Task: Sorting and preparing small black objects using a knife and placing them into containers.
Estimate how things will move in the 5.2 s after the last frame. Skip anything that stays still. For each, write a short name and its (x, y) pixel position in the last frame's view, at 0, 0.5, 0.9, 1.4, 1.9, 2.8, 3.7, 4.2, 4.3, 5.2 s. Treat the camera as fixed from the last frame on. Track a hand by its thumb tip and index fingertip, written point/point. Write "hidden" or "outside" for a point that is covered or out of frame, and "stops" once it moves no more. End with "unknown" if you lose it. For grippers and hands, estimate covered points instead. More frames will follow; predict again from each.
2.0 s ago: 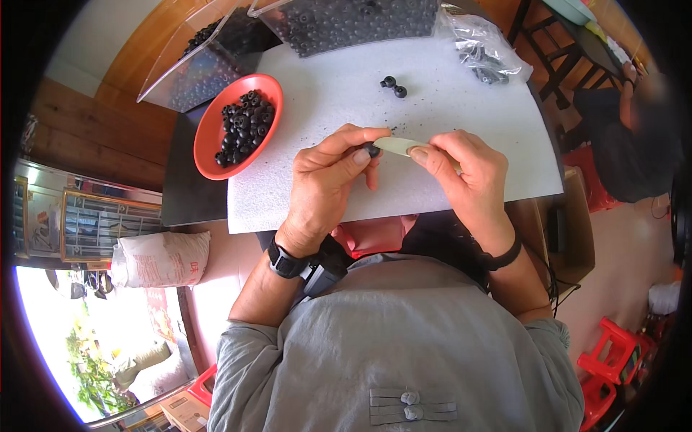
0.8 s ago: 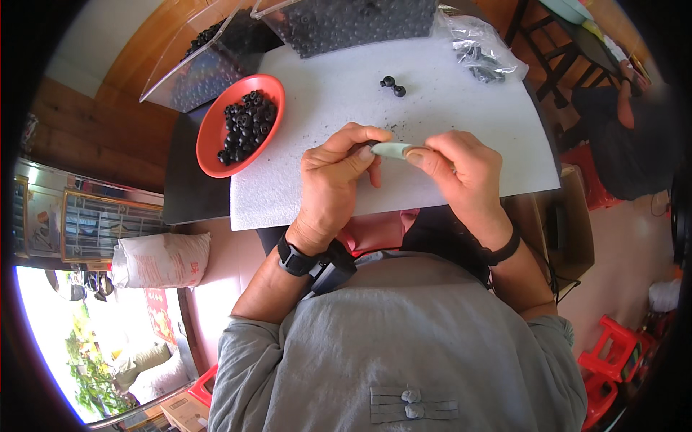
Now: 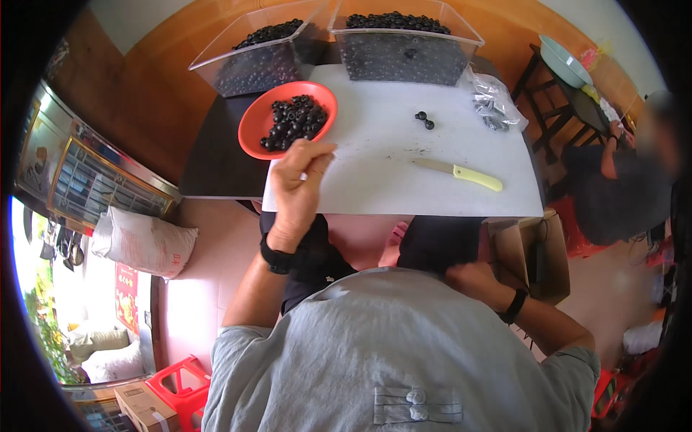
small black plastic knob: (429, 124) (429, 124) (429, 124) (429, 124) (429, 124) (429, 124) (425, 127) (396, 157) (391, 159) (387, 157)
left hand: (326, 157)/(332, 148) (341, 172)/(348, 164) (337, 173)/(343, 165) (335, 177)/(340, 170) (335, 176)/(341, 170) (334, 175)/(339, 167) (412, 128)/(425, 129) (388, 159)/(395, 154) (383, 166)/(390, 157) (382, 159)/(396, 147)
right hand: (449, 284)/(451, 280) (450, 298)/(450, 291) (458, 302)/(455, 292) (452, 301)/(447, 296) (442, 303)/(433, 289) (497, 274)/(495, 262) (465, 184)/(469, 175) (477, 188)/(463, 169) (478, 191)/(461, 170) (461, 199)/(461, 195)

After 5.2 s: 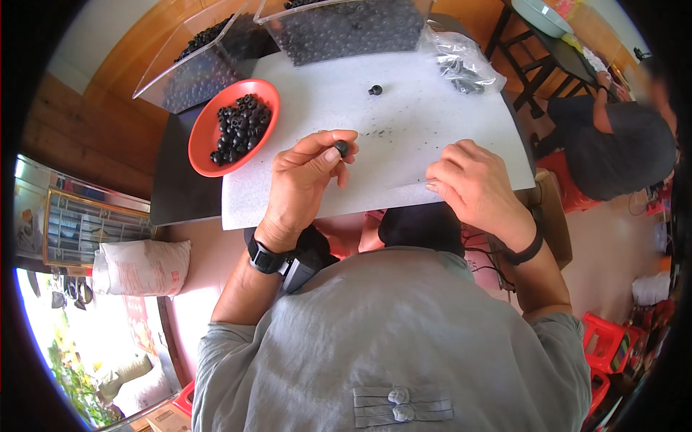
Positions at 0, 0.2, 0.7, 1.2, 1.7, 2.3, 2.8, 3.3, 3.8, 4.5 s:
knife with pale yellow handle: (441, 148) (441, 147) (386, 155) (383, 163) (388, 155) (387, 158) (394, 151) (420, 142) (442, 139) (436, 135)
small black plastic knob: (341, 148) (347, 152) (355, 156) (351, 158) (353, 158) (354, 161) (354, 158) (253, 129) hidden hidden
small black plastic knob: (375, 90) (375, 90) (375, 90) (375, 90) (375, 90) (375, 90) (375, 90) (375, 90) (375, 90) (366, 131)
left hand: (337, 150)/(351, 133) (343, 156)/(360, 139) (352, 162)/(365, 138) (350, 162)/(364, 145) (351, 162)/(366, 143) (351, 165)/(367, 149) (352, 162)/(364, 147) (250, 138)/(254, 119) (362, 96)/(366, 86) (358, 132)/(368, 124)
right hand: (436, 180)/(436, 176) (438, 155)/(446, 155) (391, 156)/(411, 166) (388, 160)/(410, 171) (393, 154)/(410, 164) (393, 160)/(413, 169) (403, 151)/(411, 161) (427, 146)/(433, 147) (443, 145)/(447, 139) (440, 140)/(450, 149)

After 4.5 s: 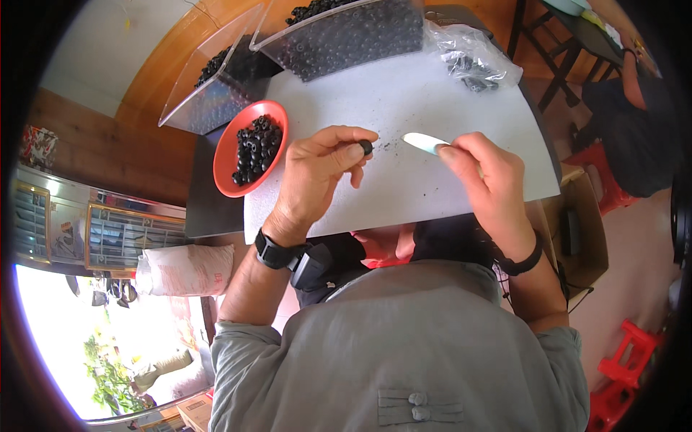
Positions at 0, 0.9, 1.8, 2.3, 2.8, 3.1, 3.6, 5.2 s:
knife with pale yellow handle: (436, 146) (402, 165) (418, 158) (456, 137) (457, 142) (454, 144) (444, 154) (424, 177)
red plastic bowl: (251, 148) (251, 148) (251, 148) (255, 147) (250, 151) (239, 144) (146, 91) (271, 8)
small black plastic knob: (365, 147) (358, 167) hidden hidden hidden hidden hidden hidden
batch of small black knobs: (257, 149) (257, 149) (257, 149) (259, 149) (254, 152) (242, 144) (150, 88) hidden
left hand: (359, 149)/(371, 138) (364, 169)/(377, 151) (238, 157)/(234, 140) (223, 180)/(223, 174) (227, 176)/(231, 175) (207, 174)/(212, 166) (133, 110)/(133, 115) (260, 15)/(258, 10)
right hand: (445, 150)/(457, 157) (406, 164)/(427, 177) (425, 160)/(433, 164) (459, 141)/(466, 151) (463, 146)/(465, 150) (463, 148)/(464, 151) (453, 156)/(458, 155) (434, 184)/(443, 170)

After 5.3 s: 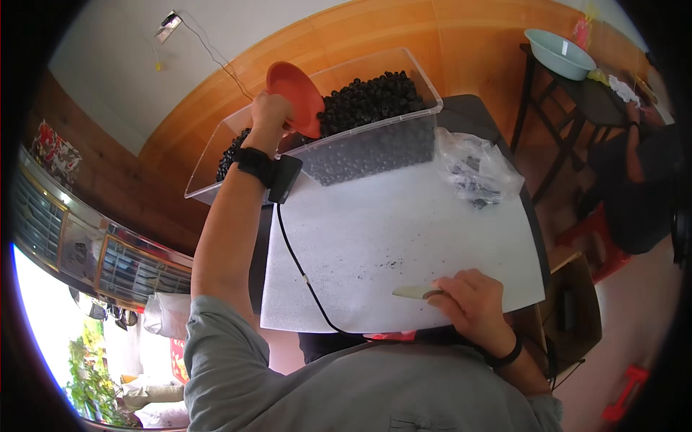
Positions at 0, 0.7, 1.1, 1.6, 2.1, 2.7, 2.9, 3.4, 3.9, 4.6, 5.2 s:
knife with pale yellow handle: (424, 293) (423, 294) (425, 294) (424, 294) (423, 298) (423, 298) (424, 299) (427, 295) (426, 290) (430, 279) (423, 254)
red plastic bowl: (296, 99) (322, 108) (332, 109) (345, 111) (358, 107) (363, 104) (364, 102) (356, 93) (332, 74) (311, 219) (319, 216)
batch of small black knobs: hidden hidden hidden hidden hidden (384, 92) (385, 92) (370, 82) (341, 65) (327, 210) (334, 208)
left hand: (287, 104)/(286, 96) (316, 116)/(320, 104) (318, 109)/(316, 104) (323, 119)/(327, 112) (334, 109)/(339, 109) (329, 116)/(336, 108) (335, 110)/(340, 105) (327, 105)/(333, 102) (303, 98)/(311, 92) (271, 237)/(275, 219) (292, 232)/(288, 212)
right hand: (431, 297)/(440, 286) (430, 299)/(439, 288) (431, 298)/(439, 286) (429, 299)/(438, 288) (427, 303)/(436, 290) (425, 302)/(435, 291) (428, 302)/(437, 293) (431, 299)/(438, 289) (434, 295)/(442, 285) (438, 286)/(445, 282) (414, 267)/(428, 257)

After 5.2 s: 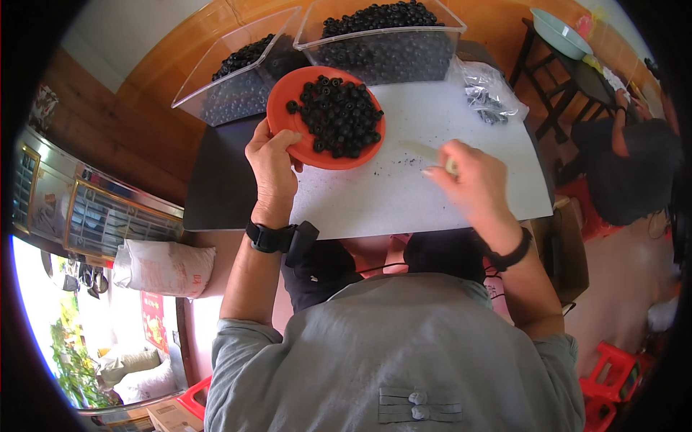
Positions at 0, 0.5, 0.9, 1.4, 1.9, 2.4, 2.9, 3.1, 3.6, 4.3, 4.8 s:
knife with pale yellow handle: (438, 158) (374, 155) (400, 135) (423, 129) (344, 212) (410, 186) (442, 177) (442, 178) (449, 186) (442, 186) (446, 182)
red plastic bowl: (325, 118) (327, 122) (337, 118) (355, 94) (291, 195) (219, 178) (253, 166) (277, 156) (256, 166) (277, 159) (277, 159)
batch of small black knobs: (338, 116) (347, 119) (360, 112) (368, 117) (376, 122) stops
left hand: (295, 132)/(290, 114) (299, 119)/(283, 107) (285, 120)/(284, 106) (281, 133)/(282, 119) (211, 204)/(244, 184) (191, 202)/(187, 188) (223, 184)/(211, 168) (240, 174)/(225, 154) (222, 182)/(212, 165) (295, 180)/(294, 159) (375, 175)/(376, 162)
right hand: (428, 172)/(443, 161) (365, 172)/(376, 158) (380, 147)/(390, 145) (399, 135)/(400, 145) (348, 216)/(347, 201) (409, 196)/(411, 175) (446, 185)/(451, 168) (449, 185)/(454, 171) (450, 190)/(457, 179) stops

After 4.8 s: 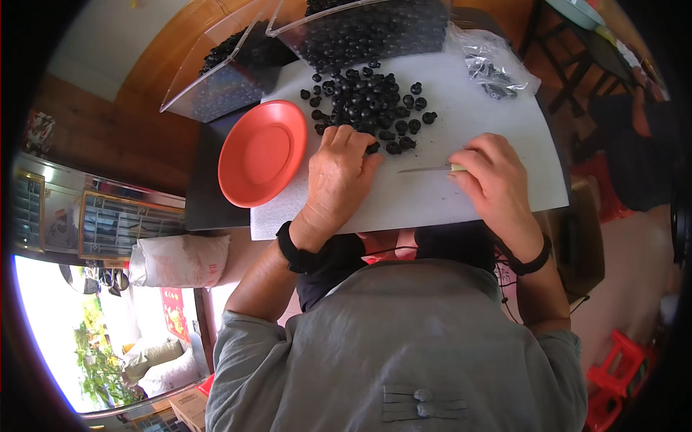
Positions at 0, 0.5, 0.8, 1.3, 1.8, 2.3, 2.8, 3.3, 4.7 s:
knife with pale yellow handle: (449, 167) (440, 174) (432, 159) (454, 180) (483, 177) (482, 162) (451, 151) (420, 159) (451, 147)
small black plastic knob: (372, 148) (353, 157) (355, 153) (348, 151) (344, 148) (356, 154) (371, 162) (369, 166) (284, 149)
left hand: (371, 161)/(371, 147) (354, 169)/(350, 157) (356, 162)/(353, 152) (352, 155)/(348, 146) (344, 155)/(344, 141) (337, 159)/(345, 141) (364, 166)/(376, 152) (368, 172)/(379, 151) (289, 156)/(291, 139)
right hand: (453, 174)/(459, 163) (443, 180)/(449, 168) (439, 169)/(443, 159) (459, 185)/(462, 173) (486, 182)/(489, 172) (492, 170)/(487, 156) (454, 156)/(455, 147) (429, 159)/(442, 159) (458, 147)/(467, 151)

